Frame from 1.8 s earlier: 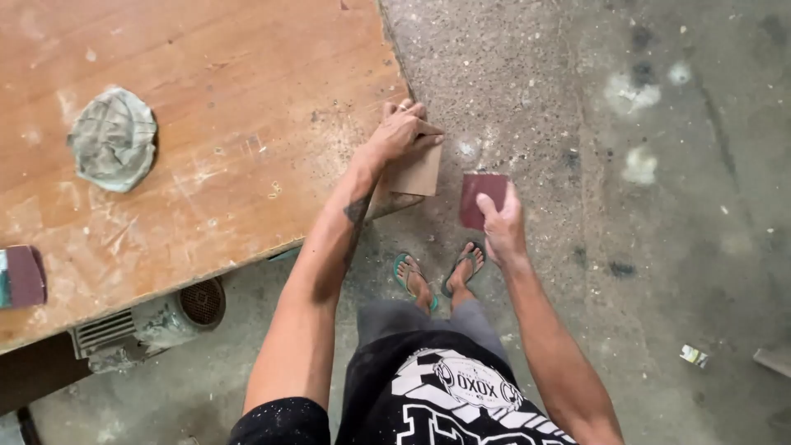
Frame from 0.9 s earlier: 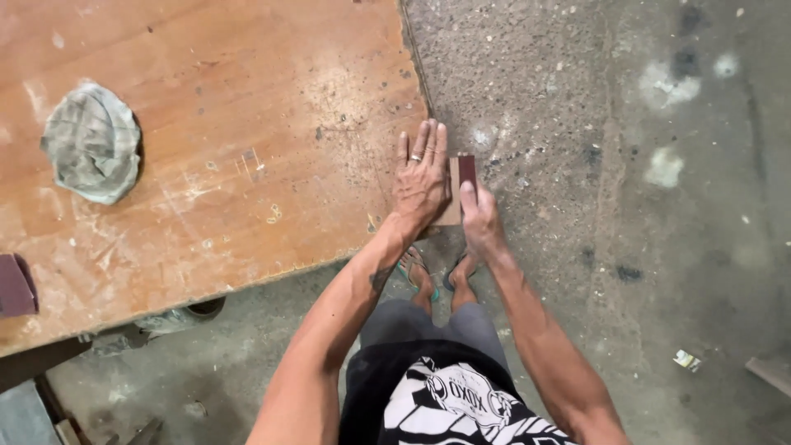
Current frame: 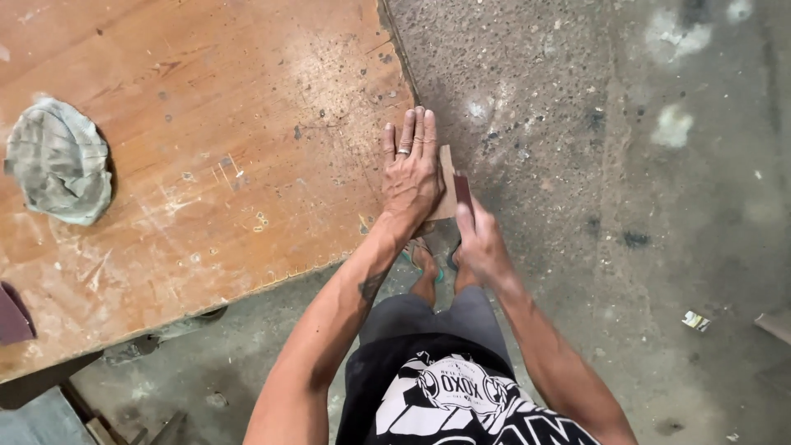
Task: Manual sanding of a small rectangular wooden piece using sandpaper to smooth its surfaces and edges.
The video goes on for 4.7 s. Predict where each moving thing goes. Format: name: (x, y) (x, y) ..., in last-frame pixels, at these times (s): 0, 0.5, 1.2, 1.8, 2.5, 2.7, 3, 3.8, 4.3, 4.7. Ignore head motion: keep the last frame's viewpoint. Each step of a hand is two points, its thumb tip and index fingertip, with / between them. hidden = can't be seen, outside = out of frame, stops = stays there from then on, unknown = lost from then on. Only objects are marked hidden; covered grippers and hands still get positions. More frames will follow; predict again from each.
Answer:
folded maroon sandpaper: (463, 198) (454, 150) (455, 140) (465, 195) (460, 173) (461, 184) (450, 154) (510, 230) (472, 207) (457, 167)
left hand: (438, 154)/(430, 114) (440, 154)/(433, 113) (436, 156)/(431, 112) (438, 152)/(430, 112) (436, 151)/(429, 111) (433, 152)/(427, 112) (432, 149)/(426, 109) (404, 146)/(384, 110) (420, 146)/(397, 112) (419, 151)/(399, 115)
right hand: (464, 205)/(445, 197) (457, 210)/(446, 191) (456, 164)/(440, 158) (464, 200)/(450, 198) (458, 182)/(448, 167) (463, 185)/(454, 167) (460, 208)/(455, 184) (524, 230)/(524, 212) (476, 189)/(474, 188) (436, 154)/(464, 156)

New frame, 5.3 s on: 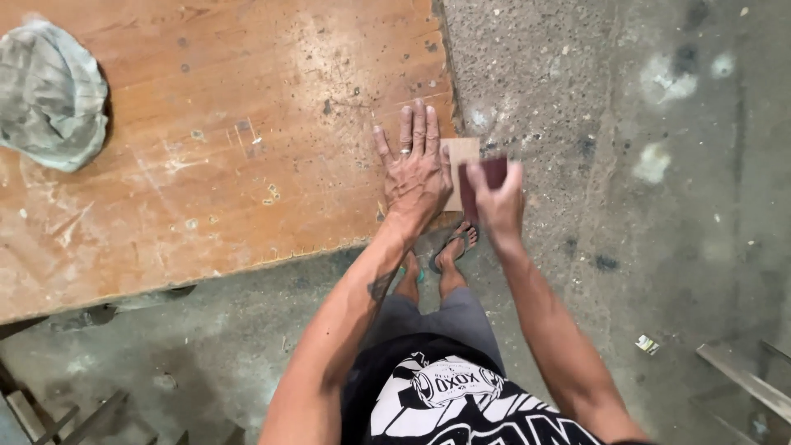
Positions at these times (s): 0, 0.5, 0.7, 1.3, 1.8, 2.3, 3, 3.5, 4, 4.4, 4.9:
folded maroon sandpaper: (482, 185) (485, 164) (486, 173) (482, 209) (485, 155) (483, 178) (485, 154) (484, 213) (495, 256) (489, 164) (485, 212)
right hand: (461, 163)/(486, 169) (470, 141)/(495, 149) (459, 153)/(486, 160) (467, 192)/(492, 200) (470, 131)/(493, 136) (458, 158)/(488, 161) (463, 135)/(491, 139) (462, 196)/(490, 200) (487, 243)/(504, 243) (462, 142)/(492, 148) (459, 192)/(489, 199)

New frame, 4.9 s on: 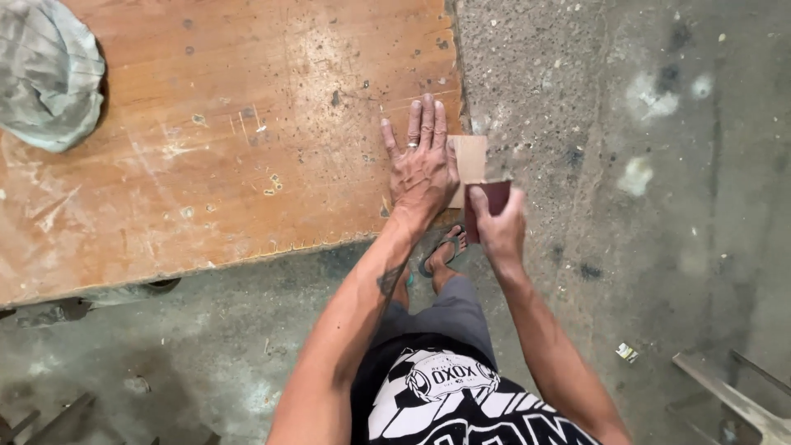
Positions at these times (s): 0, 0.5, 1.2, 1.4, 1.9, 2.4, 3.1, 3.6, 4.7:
small rectangular wooden piece: (463, 169) (462, 174) (461, 171) (464, 169) (465, 170) (463, 172) (460, 172) (459, 171) (437, 201)
folded maroon sandpaper: (487, 209) (498, 160) (496, 165) (492, 198) (494, 180) (490, 145) (487, 147) (489, 162) (506, 272)
left hand: (450, 143)/(440, 103) (452, 145)/(441, 103) (453, 143)/(443, 101) (452, 143)/(443, 101) (453, 141)/(445, 100) (451, 143)/(443, 102) (451, 142)/(443, 102) (449, 141)/(442, 102) (423, 226)/(398, 216)
right hand: (463, 188)/(490, 197) (478, 134)/(505, 143) (475, 139)/(501, 150) (467, 176)/(492, 187) (469, 156)/(496, 164) (474, 120)/(498, 131) (461, 121)/(491, 131) (462, 138)/(492, 144) (498, 252)/(510, 260)

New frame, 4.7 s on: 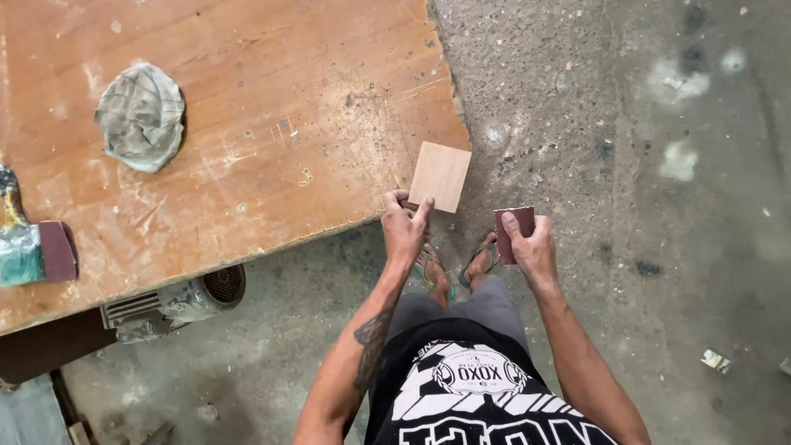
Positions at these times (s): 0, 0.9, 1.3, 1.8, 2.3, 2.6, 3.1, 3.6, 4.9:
small rectangular wooden piece: (440, 177) (447, 160) stops
folded maroon sandpaper: (514, 234) (481, 194) (476, 169) (476, 177) (472, 138) (484, 164) (471, 128) (487, 175) (463, 133)
left hand: (430, 199)/(409, 196) (429, 139)/(414, 112) (431, 138)/(413, 110) (429, 139)/(412, 111) (431, 137)/(413, 109) stops
right hand: (500, 212)/(519, 225) (461, 179)/(494, 183) (447, 150)/(480, 153) (443, 165)/(477, 166) (450, 121)/(477, 123) (464, 146)/(487, 146) (450, 113)/(478, 112) (468, 162)/(495, 162) (437, 119)/(471, 115)

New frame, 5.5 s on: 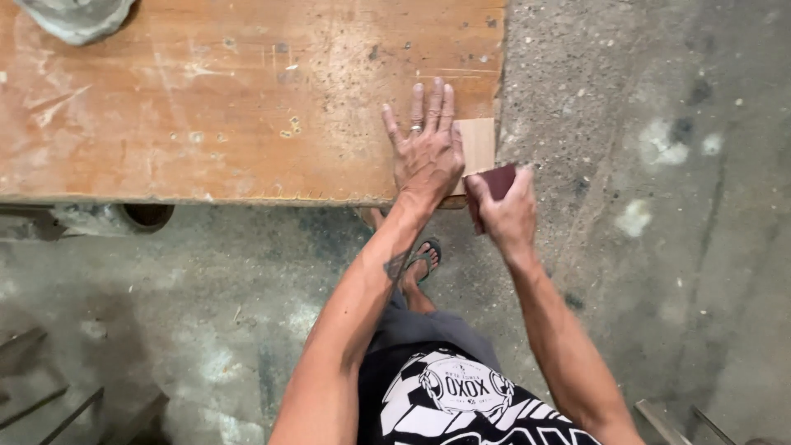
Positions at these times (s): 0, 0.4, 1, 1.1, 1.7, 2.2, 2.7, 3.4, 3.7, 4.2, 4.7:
small rectangular wooden piece: (471, 155) (471, 154) (471, 150) (472, 153) (470, 156) (470, 152) (470, 154) (472, 156) (486, 158) (493, 162) (493, 160)
folded maroon sandpaper: (491, 194) (490, 188) (491, 178) (491, 191) (495, 127) (499, 184) (505, 173) (504, 216) (529, 236) (520, 193) (518, 184)
left hand: (457, 129)/(449, 86) (457, 127)/(449, 85) (455, 125)/(446, 85) (456, 124)/(447, 84) (460, 123)/(448, 81) (454, 126)/(448, 84) (455, 126)/(449, 85) (460, 125)/(456, 84) (501, 123)/(507, 85) (501, 133)/(506, 94) (498, 133)/(506, 94)
right hand: (470, 178)/(506, 176) (469, 172)/(506, 172) (471, 157)/(504, 153) (472, 175)/(507, 175) (477, 106)/(515, 109) (473, 165)/(508, 172) (478, 151)/(512, 158) (474, 195)/(507, 201) (538, 216)/(542, 231) (513, 195)/(534, 171) (516, 190)/(499, 183)

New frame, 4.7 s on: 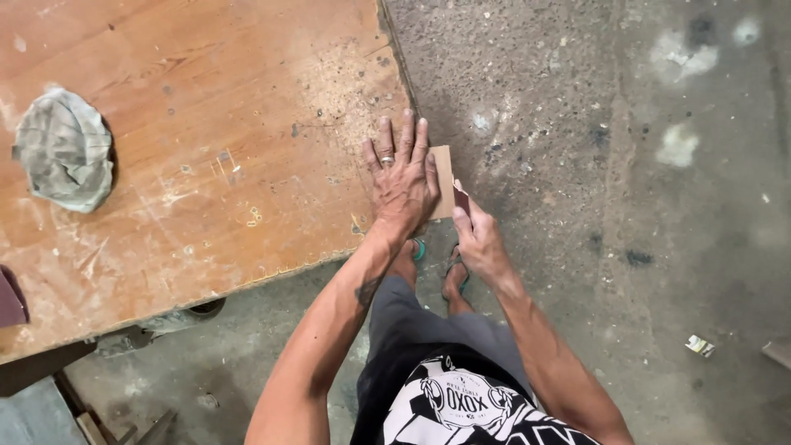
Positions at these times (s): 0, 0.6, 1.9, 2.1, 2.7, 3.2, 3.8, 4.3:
small rectangular wooden piece: (436, 183) (436, 178) (437, 176) (438, 176) (436, 174) (436, 174) (423, 181) (389, 172)
folded maroon sandpaper: (461, 201) (450, 146) (458, 189) (449, 134) (454, 172) (446, 137) (515, 287) (529, 276)
left hand: (431, 157)/(425, 120) (428, 152)/(422, 116) (428, 151)/(423, 116) (426, 151)/(421, 117) (426, 148)/(422, 114) (426, 146)/(422, 112) (441, 155)/(416, 148) (376, 217)/(349, 190)
right hand: (458, 210)/(445, 204) (447, 181)/(437, 185) (457, 189)/(448, 168) (461, 200)/(452, 179) (450, 172)/(444, 153) (441, 147)/(436, 123) (518, 286)/(506, 284) (532, 275)/(524, 267)

